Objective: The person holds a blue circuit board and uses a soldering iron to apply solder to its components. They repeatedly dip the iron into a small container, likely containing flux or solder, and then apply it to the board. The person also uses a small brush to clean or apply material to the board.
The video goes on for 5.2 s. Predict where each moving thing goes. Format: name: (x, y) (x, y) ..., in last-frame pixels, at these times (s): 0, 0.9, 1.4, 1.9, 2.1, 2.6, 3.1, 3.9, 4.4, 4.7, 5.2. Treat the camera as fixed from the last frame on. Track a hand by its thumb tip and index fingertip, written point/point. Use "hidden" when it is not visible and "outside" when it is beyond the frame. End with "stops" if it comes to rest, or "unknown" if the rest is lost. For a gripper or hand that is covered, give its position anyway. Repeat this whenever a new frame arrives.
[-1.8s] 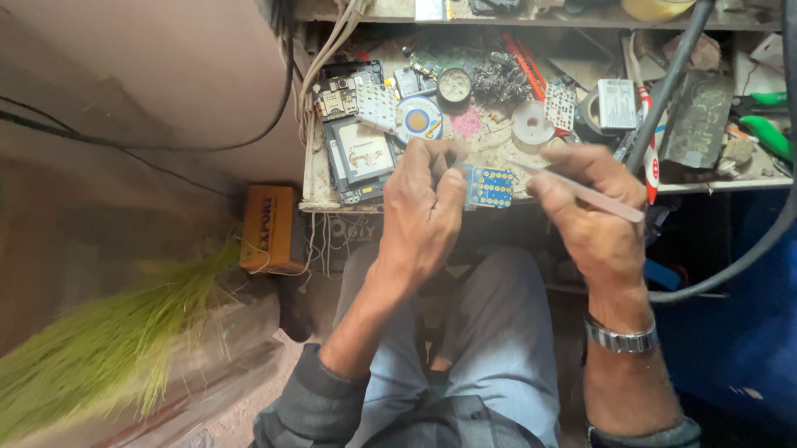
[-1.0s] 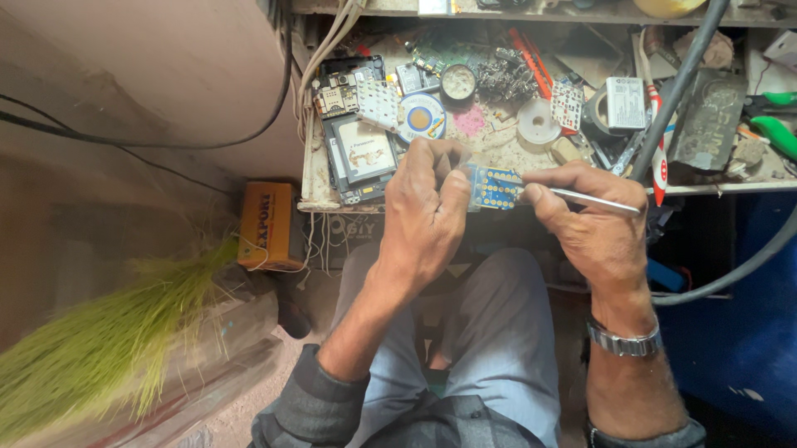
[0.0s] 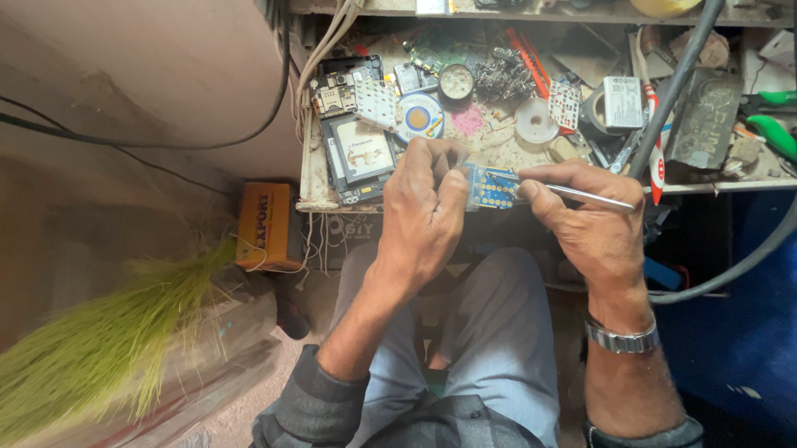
metal tweezers: (564, 190) (565, 191) (564, 190) (606, 178) (582, 181) (574, 183) (577, 182) (567, 183) stops
right hand: (526, 187)/(525, 169) (523, 188)/(525, 172) (525, 188)/(524, 170) (563, 173)/(561, 176) (537, 180)/(542, 174) (527, 178)/(535, 172) (530, 178)/(535, 171) (521, 178)/(528, 168) stops

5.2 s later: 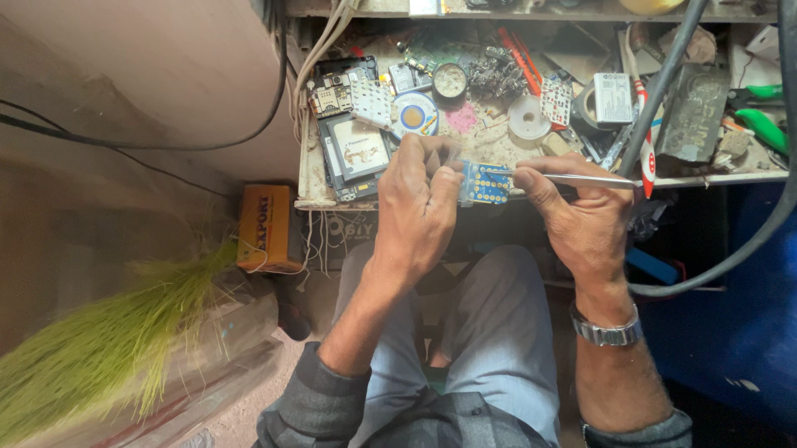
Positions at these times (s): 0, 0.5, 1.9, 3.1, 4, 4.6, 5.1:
blue circuit board: (482, 183) (482, 183) (476, 179) (452, 172) (460, 180) stops
metal tweezers: (562, 178) (558, 175) (613, 194) (648, 231) (665, 226) (691, 209) (550, 224)
white keypad dome sheet: (372, 108) (372, 108) (372, 108) (372, 108) (372, 108) (360, 142) (486, 256)
beige keypad dome sheet: (364, 90) (364, 90) (364, 90) (364, 90) (364, 90) (436, 168) (490, 226)
clear tape strip: (467, 183) (466, 183) hidden (502, 189) stops
left hand: (449, 167)/(445, 150) (447, 167)/(442, 152) (508, 174)/(464, 153) (533, 211)/(482, 157) (446, 194)/(414, 153) (392, 120)/(379, 122) (470, 255)/(475, 246)
right hand: (516, 174)/(524, 162) (513, 172)/(520, 154) (579, 185)/(574, 182) (618, 218)/(612, 217) (638, 212)/(629, 215) (678, 198)/(631, 202) (499, 241)/(512, 231)

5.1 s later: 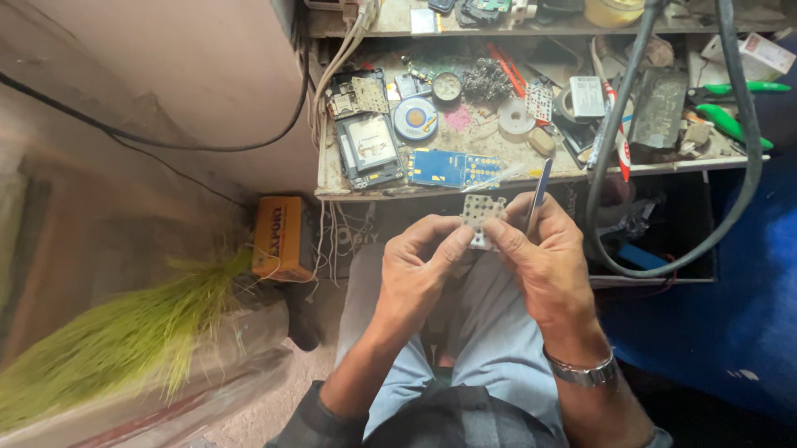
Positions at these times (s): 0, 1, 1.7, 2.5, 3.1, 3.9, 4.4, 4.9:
blue circuit board: (452, 169) (452, 169) (452, 169) (452, 169) (483, 175) (467, 173) stops
metal tweezers: (537, 205) (512, 248) (596, 201) (597, 197) (524, 170) (505, 168) (514, 170) (507, 179)
white keypad dome sheet: (482, 236) (478, 244) (364, 133) (373, 115) stops
beige keypad dome sheet: (483, 209) (487, 221) (425, 155) (363, 90) stops
clear tape strip: (491, 179) (491, 179) (491, 179) (506, 185) (486, 181) (459, 175) stops
left hand: (467, 236)/(472, 229) (463, 259)/(473, 234) (386, 116)/(380, 106) (524, 181)/(497, 175) (474, 156)/(458, 162) (449, 159)/(434, 168) stops
right hand: (493, 224)/(504, 215) (484, 240)/(488, 226) (553, 213)/(551, 212) (560, 206)/(559, 205) (506, 180)/(514, 174) (493, 182)/(506, 172) (499, 184)/(500, 170) (498, 183)/(501, 168)

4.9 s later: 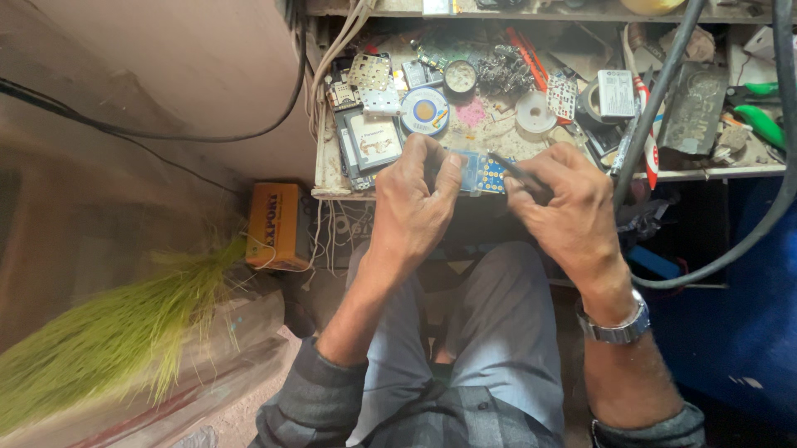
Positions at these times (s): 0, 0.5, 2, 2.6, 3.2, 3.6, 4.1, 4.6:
metal tweezers: (523, 178) (526, 181) (590, 164) (570, 174) stops
right hand: (512, 182)/(517, 166) (515, 184)/(515, 165) (581, 162)/(557, 159) (547, 165)/(543, 164) (545, 166)/(542, 170) (548, 164)/(542, 165) stops

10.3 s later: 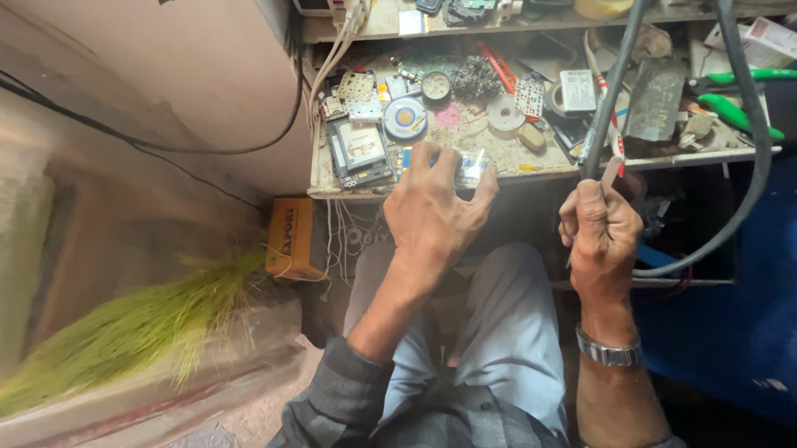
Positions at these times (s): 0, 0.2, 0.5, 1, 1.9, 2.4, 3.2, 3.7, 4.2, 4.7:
metal tweezers: (595, 208) (603, 211) (610, 213) (623, 220) (611, 238) (605, 239) (522, 247) (501, 275) (504, 273) (592, 229)
white keypad dome sheet: (365, 111) (365, 111) (365, 111) (365, 111) (378, 105) (393, 136) (454, 240) (456, 250) (458, 269) (353, 120)
left hand: (491, 170)/(459, 166) (501, 176)/(459, 170) (508, 197)/(457, 163) (469, 201)/(423, 162) (377, 109)/(361, 123) (385, 134)/(381, 141) (442, 243)/(444, 234) (443, 267)/(445, 244) (449, 277)/(451, 258) (370, 108)/(361, 96)
right hand: (589, 184)/(567, 213) (599, 189)/(577, 214) (604, 191)/(583, 221) (621, 200)/(599, 229) (610, 220)/(582, 244) (600, 219)/(577, 245) (473, 244)/(486, 239) (457, 252)/(463, 238) (471, 256)/(476, 253) (549, 221)/(544, 219)

